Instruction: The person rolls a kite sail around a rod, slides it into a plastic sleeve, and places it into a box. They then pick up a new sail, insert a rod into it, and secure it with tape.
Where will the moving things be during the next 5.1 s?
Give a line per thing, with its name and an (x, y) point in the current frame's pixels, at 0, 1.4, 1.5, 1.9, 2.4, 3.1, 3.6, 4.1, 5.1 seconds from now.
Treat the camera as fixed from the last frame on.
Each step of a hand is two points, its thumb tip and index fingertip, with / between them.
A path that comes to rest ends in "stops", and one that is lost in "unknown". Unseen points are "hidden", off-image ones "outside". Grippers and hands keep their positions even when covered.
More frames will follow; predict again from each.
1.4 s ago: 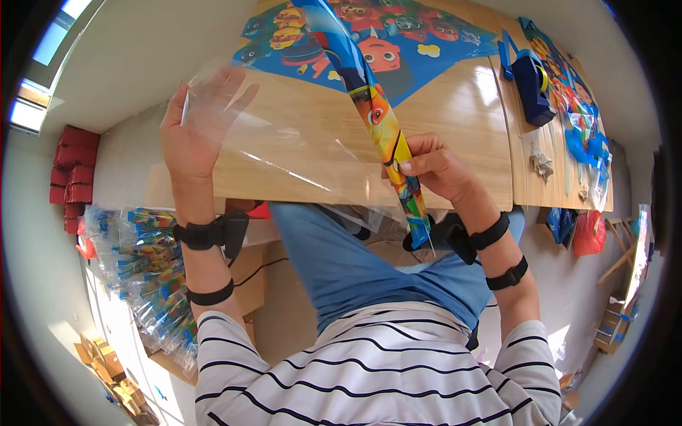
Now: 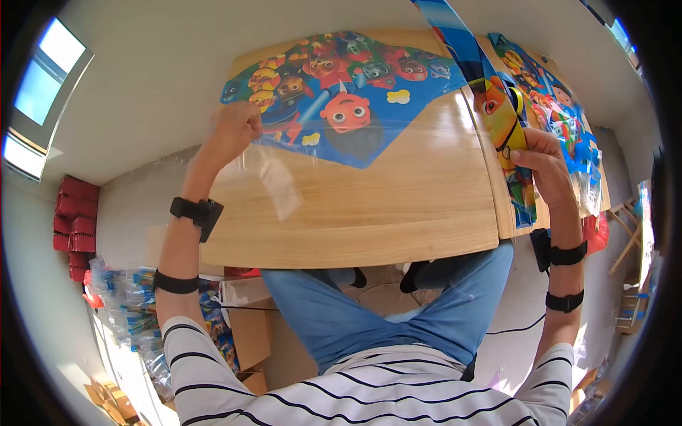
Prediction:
rolled colorful kite: (492, 104) (465, 215) (477, 238) (500, 295) (505, 304) (490, 305) (472, 297) (440, 264) (367, 239)
clear plastic sleeve: (272, 170) (326, 181) (336, 183) (344, 177) (343, 176) (367, 197) (386, 215) (399, 213) (345, 218)
left hand: (255, 129)/(251, 128) (373, 209)/(367, 201) (397, 218)/(389, 210) (396, 219)/(391, 212) (397, 218)/(394, 209) (414, 232)/(416, 226) (441, 259)/(444, 253) (412, 265)/(405, 259) (376, 240)/(375, 230)
right hand: (515, 154)/(505, 141) (496, 274)/(493, 275) (506, 291)/(501, 290) (526, 339)/(527, 337) (535, 347)/(536, 343) (518, 342)/(514, 339) (494, 327)/(489, 324) (460, 304)/(456, 301) (460, 330)/(454, 321)

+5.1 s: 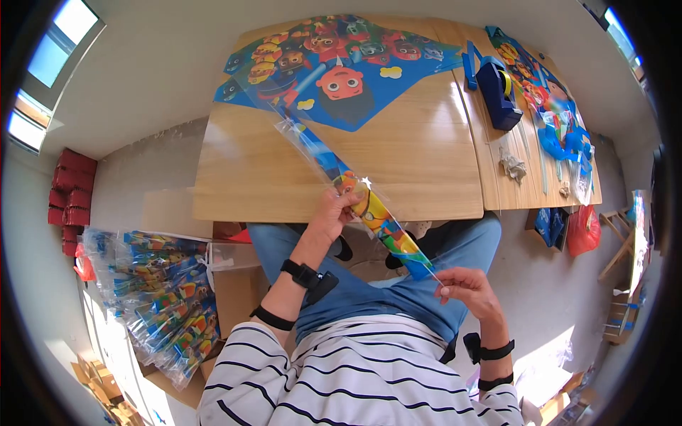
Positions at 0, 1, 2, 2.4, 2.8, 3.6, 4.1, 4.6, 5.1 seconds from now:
rolled colorful kite: (350, 186) (329, 145) (318, 101) (307, 100) stops
clear plastic sleeve: (330, 168) (326, 142) (321, 104) (309, 103) (308, 107) (308, 111) stops
left hand: (360, 194)/(359, 186) (387, 212)/(388, 200) (327, 166)/(314, 156) (335, 177)/(331, 147) (334, 181)/(333, 152) (336, 182)/(333, 152) (337, 180)/(336, 155) (339, 190)/(334, 165) (344, 202)/(334, 166)
right hand: (442, 290)/(436, 281) (439, 243)/(442, 236) (359, 191)/(361, 197) (345, 196)/(349, 201) (328, 212)/(328, 205) (341, 241)/(342, 238) (384, 245)/(378, 241) (394, 253)/(389, 250) (375, 244)/(376, 255)

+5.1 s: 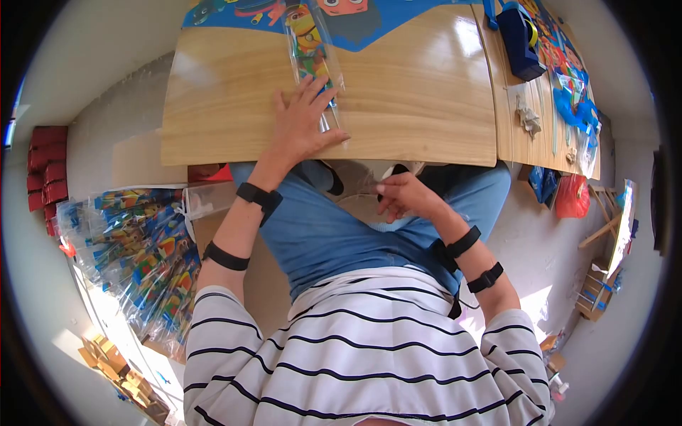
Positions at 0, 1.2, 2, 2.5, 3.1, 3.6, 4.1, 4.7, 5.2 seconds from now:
left hand: (343, 135)/(332, 91) (331, 138)/(333, 93) (319, 164)/(319, 147) (308, 133)/(310, 125) (299, 156)/(294, 138) (330, 179)/(330, 143) (331, 178)/(329, 142) (335, 176)/(334, 136) (327, 179)/(330, 140)
right hand: (380, 186)/(380, 199) (376, 144)/(375, 144) (361, 162)/(348, 142) (348, 131)/(352, 131) (342, 128)/(348, 126) (339, 125)/(343, 123) (340, 124)/(343, 122) (352, 124)/(354, 119) (344, 166)/(347, 125)

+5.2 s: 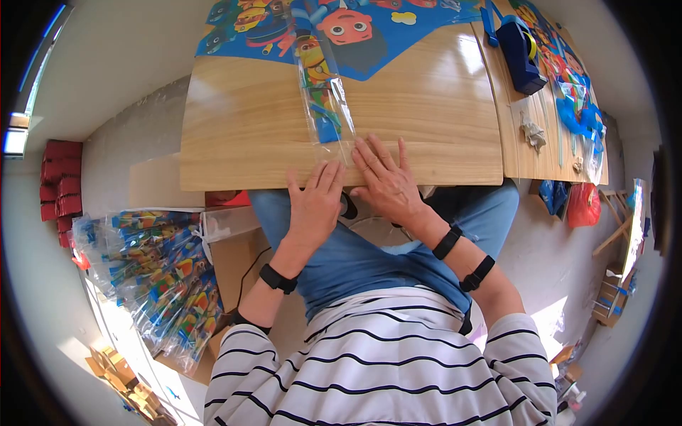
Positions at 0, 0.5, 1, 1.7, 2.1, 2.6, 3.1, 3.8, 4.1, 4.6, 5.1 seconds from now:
rolled colorful kite: (309, 49) (309, 49) (317, 69) (77, 251) (141, 267) (128, 297) (134, 327) (174, 294) (164, 305) (164, 282) hidden
clear plastic sleeve: (313, 55) (318, 55) (322, 74) (73, 271) (137, 272) (124, 302) (131, 332) (172, 297) (162, 308) (161, 284) hidden
left hand: (341, 205)/(342, 168) (333, 190)/(337, 182) (337, 187)/(341, 150) (55, 274)/(54, 275) (129, 272)/(128, 278) (106, 314)/(105, 316) (118, 339)/(115, 339) (168, 313)/(163, 310) (143, 328)/(136, 328) (153, 330)/(146, 327) (189, 190)/(183, 177)
right hand: (356, 192)/(357, 154) (369, 207)/(365, 169) (394, 199)/(388, 176) (351, 227)/(338, 209) (331, 222)/(318, 210) (318, 215)/(306, 206) (294, 231)/(286, 227) (317, 226)/(310, 223) (316, 225)/(311, 222) (347, 209)/(344, 205) (413, 177)/(420, 179)

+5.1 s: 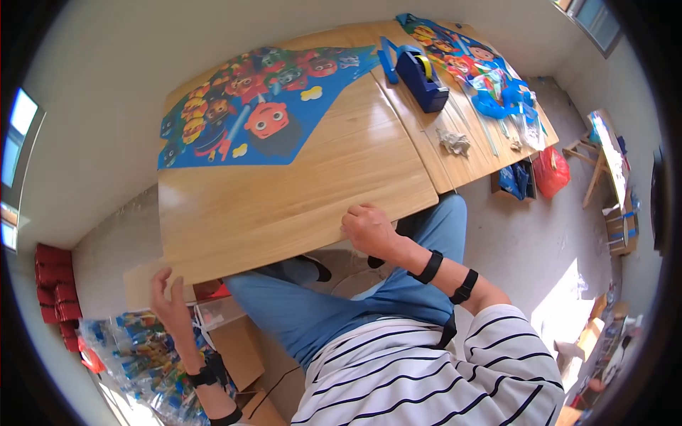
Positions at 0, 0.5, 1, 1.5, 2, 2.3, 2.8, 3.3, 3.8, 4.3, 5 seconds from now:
crumpled gray cloth: (454, 143) (449, 141) (427, 149) (410, 151) (454, 122) stops
flat blue cartoon kite sail: (254, 94) (254, 94) (254, 94) (254, 94) (254, 97) (255, 96) (256, 99) (252, 95) (289, 169) (277, 158) (288, 150)
left hand: (175, 280)/(169, 271) (426, 164)/(424, 155) (434, 139)/(437, 142) (416, 134)/(415, 134) (290, 155)/(282, 144) (288, 152)/(282, 149) (258, 114)/(256, 116) (255, 171)/(252, 175) (259, 271)/(263, 268) (236, 181)/(216, 155) (306, 236)/(297, 192)
right hand: (346, 228)/(352, 228) (456, 144)/(458, 135) (442, 139)/(443, 150) (420, 140)/(423, 147) (452, 133)/(454, 123) (426, 138)/(428, 131) (408, 144)/(410, 139) (374, 143)/(377, 134) (332, 160)/(333, 135) (372, 242)/(376, 214) (356, 243)/(353, 213)

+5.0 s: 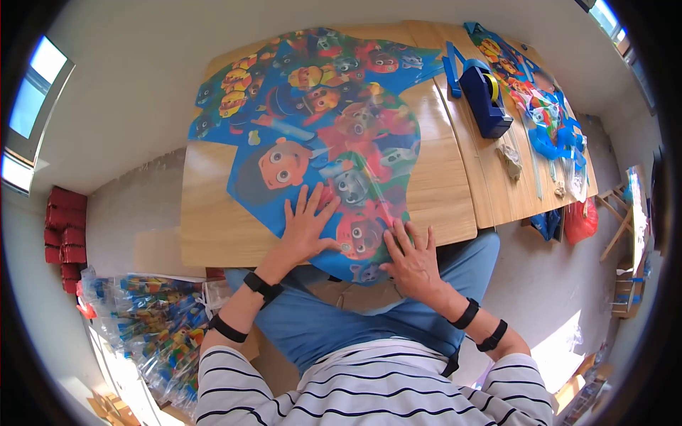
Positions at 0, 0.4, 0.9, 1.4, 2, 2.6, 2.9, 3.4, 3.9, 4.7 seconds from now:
flat blue cartoon kite sail: (332, 147) (339, 147) (357, 182) (350, 198) stops
thin clear rod: hidden hidden hidden hidden hidden (522, 119) (524, 120) (402, 115) (334, 210) (339, 207)
left hand: (336, 246)/(336, 198) (333, 259)/(346, 216) (335, 261)/(329, 223) (534, 349)/(532, 267) (621, 319)/(627, 310) (376, 226)/(370, 200) (344, 242)/(337, 211) (342, 248)/(326, 214) (301, 239)/(296, 226) (328, 211)/(326, 209)
right hand: (386, 265)/(390, 233) (371, 211)/(376, 184) (386, 232)/(390, 202) (515, 183)/(520, 182) (520, 167)/(518, 168) (519, 137)/(517, 133) (526, 140)/(524, 137) (472, 182)/(467, 175) (410, 209)/(404, 207) (376, 213)/(377, 201)

